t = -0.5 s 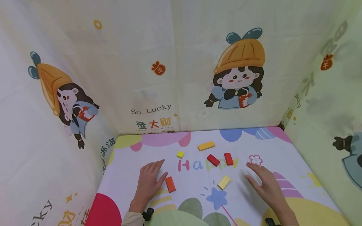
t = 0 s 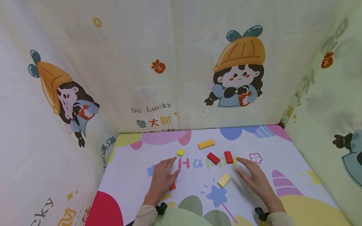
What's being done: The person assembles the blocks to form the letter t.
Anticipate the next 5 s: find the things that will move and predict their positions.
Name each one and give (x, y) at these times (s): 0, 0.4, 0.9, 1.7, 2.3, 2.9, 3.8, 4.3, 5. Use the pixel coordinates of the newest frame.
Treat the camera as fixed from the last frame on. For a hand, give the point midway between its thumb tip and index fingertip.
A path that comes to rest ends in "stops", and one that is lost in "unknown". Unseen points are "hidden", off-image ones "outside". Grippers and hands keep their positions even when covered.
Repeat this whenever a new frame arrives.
long yellow-orange block: (206, 144) (206, 144) (206, 144) (206, 144) (206, 144) (206, 144) (207, 144) (207, 144) (206, 153)
left hand: (177, 166) (183, 163) (191, 159) (197, 153) (198, 149) (201, 148) (201, 149) (201, 149) (199, 154)
right hand: (238, 167) (232, 162) (227, 156) (221, 150) (216, 146) (214, 145) (212, 144) (213, 145) (213, 156)

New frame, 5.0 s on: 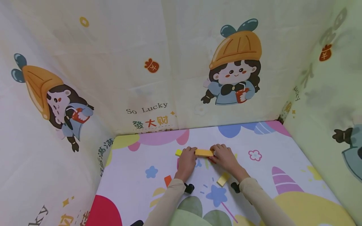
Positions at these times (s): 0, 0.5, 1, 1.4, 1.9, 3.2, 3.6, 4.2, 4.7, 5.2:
long yellow-orange block: (204, 153) (204, 158) (202, 162) (201, 166) (200, 169) (199, 175) stops
left hand: (197, 154) (196, 156) (195, 160) (196, 161) (198, 164) (198, 168) (193, 167) (178, 171) (171, 179) (169, 185)
right hand: (211, 156) (210, 163) (207, 169) (204, 172) (202, 176) (198, 181) stops

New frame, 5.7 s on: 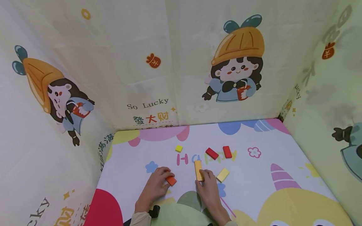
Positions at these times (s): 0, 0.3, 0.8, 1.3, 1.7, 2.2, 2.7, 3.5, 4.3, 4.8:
orange block: (171, 180) (171, 178) (175, 172) (180, 165) (183, 161) (188, 158) (190, 158) stops
left hand: (171, 182) (172, 182) (176, 175) (182, 166) (185, 162) (189, 159) (192, 159) stops

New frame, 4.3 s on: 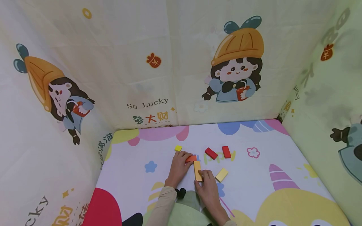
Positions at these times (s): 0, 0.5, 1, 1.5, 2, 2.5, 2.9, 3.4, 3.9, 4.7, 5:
right hand: (196, 179) (196, 179) (196, 178) (196, 179) (198, 177) (203, 169) (207, 160) (209, 155) (210, 154) (208, 154) (204, 155)

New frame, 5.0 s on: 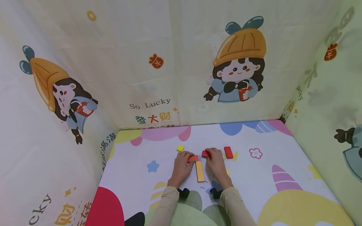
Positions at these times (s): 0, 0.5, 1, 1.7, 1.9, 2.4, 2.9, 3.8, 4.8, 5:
right hand: (206, 155) (203, 158) (202, 160) stops

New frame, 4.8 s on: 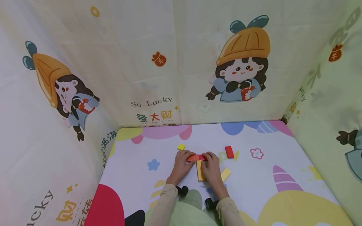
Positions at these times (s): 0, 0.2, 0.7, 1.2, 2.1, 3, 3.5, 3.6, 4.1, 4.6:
right hand: (202, 160) (202, 160) (202, 160) (203, 160) (219, 153) (227, 153) stops

